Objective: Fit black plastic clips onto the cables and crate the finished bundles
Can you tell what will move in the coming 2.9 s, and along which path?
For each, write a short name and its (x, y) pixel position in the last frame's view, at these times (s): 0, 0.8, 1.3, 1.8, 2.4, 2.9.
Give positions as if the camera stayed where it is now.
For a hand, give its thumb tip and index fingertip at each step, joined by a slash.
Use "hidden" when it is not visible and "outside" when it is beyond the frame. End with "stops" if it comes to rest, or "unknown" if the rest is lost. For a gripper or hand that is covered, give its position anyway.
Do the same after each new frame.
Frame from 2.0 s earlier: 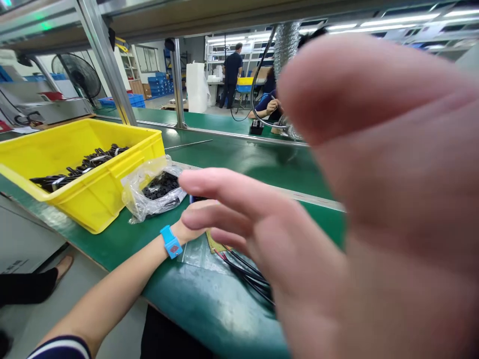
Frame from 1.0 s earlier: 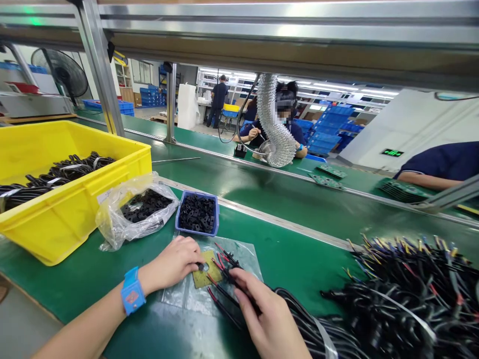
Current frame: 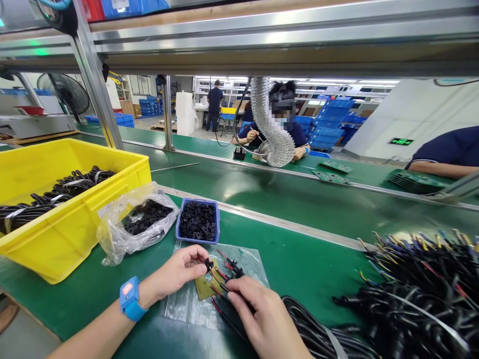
tied bundle of black cables: (299, 324) (242, 278) (246, 271) (285, 311) (296, 316) (262, 307)
black plastic clip: (209, 264) hidden hidden (228, 298) (227, 298) hidden
left hand: (210, 268)/(208, 263) (224, 294)/(222, 286) (231, 299)/(230, 288) (231, 305)/(228, 299) (232, 307)/(228, 296) (212, 263)/(217, 248)

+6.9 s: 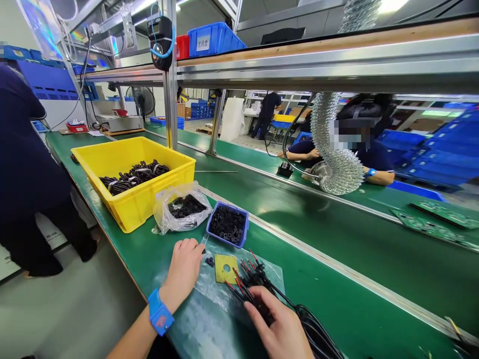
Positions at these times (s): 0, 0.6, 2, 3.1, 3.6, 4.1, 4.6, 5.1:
tied bundle of black cables: (299, 324) (317, 337) (324, 343) (318, 340) (316, 337) (317, 339) stops
black plastic clip: (203, 250) (232, 278) (250, 303) (254, 306) (255, 305) (257, 308) hidden hidden
left hand: (202, 254)/(208, 254) (234, 281)/(235, 276) (246, 308)/(245, 302) (255, 313)/(253, 304) (257, 315)/(255, 301) (259, 317)/(255, 307) (208, 264)/(216, 261) (210, 257)/(215, 260)
right hand: (246, 301)/(245, 296) (253, 293)/(253, 303) (257, 305)/(261, 327) (265, 312)/(257, 314) (260, 307)/(255, 312) (261, 309)/(256, 317) (272, 291)/(268, 290) (264, 296)/(258, 293)

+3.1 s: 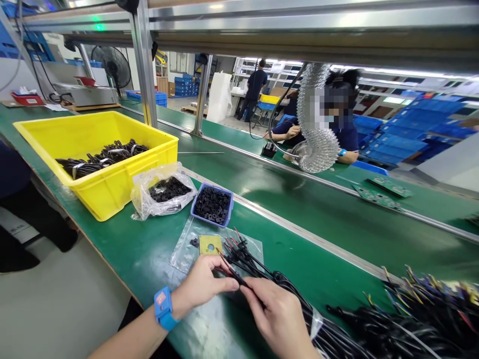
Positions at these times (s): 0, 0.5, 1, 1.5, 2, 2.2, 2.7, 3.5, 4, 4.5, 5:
tied bundle of black cables: (293, 304) (292, 302) (293, 303) (296, 303) (296, 302) (295, 301) (297, 301) (302, 306) (298, 314) (297, 310) (297, 307)
black plastic clip: (195, 241) (195, 241) (195, 241) (194, 245) (197, 241) (201, 240) (209, 238) (219, 246) (227, 270) (231, 271) (236, 272)
left hand: (238, 286)/(236, 279) (239, 289)/(238, 276) (241, 290)/(238, 281) (193, 245)/(201, 242) (195, 238)/(200, 241) (201, 236)/(205, 242) (213, 240)/(207, 241) (222, 249)/(220, 244) (225, 271)/(222, 265) unknown
right hand: (247, 286)/(239, 287) (243, 281)/(238, 285) (244, 283)/(238, 290) (254, 266)/(250, 265) (247, 271)/(241, 268) (247, 270)/(241, 269) (249, 271)/(241, 267) (245, 273)/(238, 268) (237, 286)/(231, 278) unknown

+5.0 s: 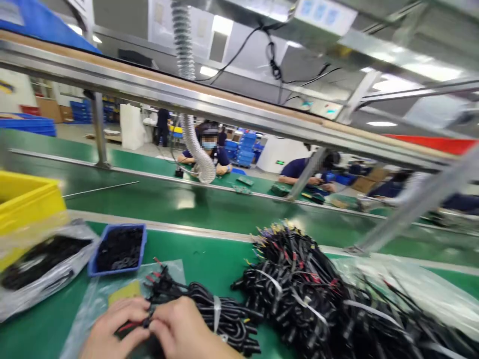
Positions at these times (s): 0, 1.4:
tied bundle of black cables: (202, 307) (192, 306)
left hand: (146, 329)/(144, 328) (146, 330)/(144, 315)
right hand: (151, 328)/(150, 337) (153, 320)/(145, 324)

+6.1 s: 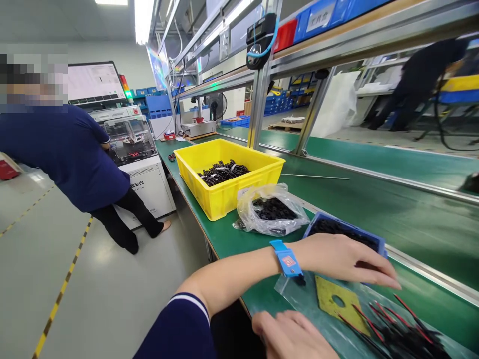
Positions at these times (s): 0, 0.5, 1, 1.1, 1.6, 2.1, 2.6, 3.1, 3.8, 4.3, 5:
tied bundle of black cables: (408, 344) outside outside outside outside outside outside outside outside outside outside
black plastic clip: (300, 280) (300, 280) (300, 280) (300, 280) (300, 280) (304, 284) (307, 288) (313, 295) (357, 307) (355, 306) (387, 358)

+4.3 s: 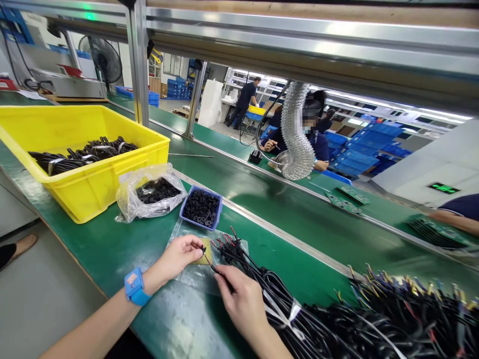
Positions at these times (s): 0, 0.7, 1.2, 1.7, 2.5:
black plastic clip: (203, 249) (216, 274) hidden hidden (221, 276)
left hand: (206, 253)/(204, 247) (211, 276)/(215, 274) unknown
right hand: (221, 275)/(212, 271) (225, 279)/(224, 294) (218, 285)/(223, 289) (222, 290)/(227, 296) (228, 281)/(226, 293)

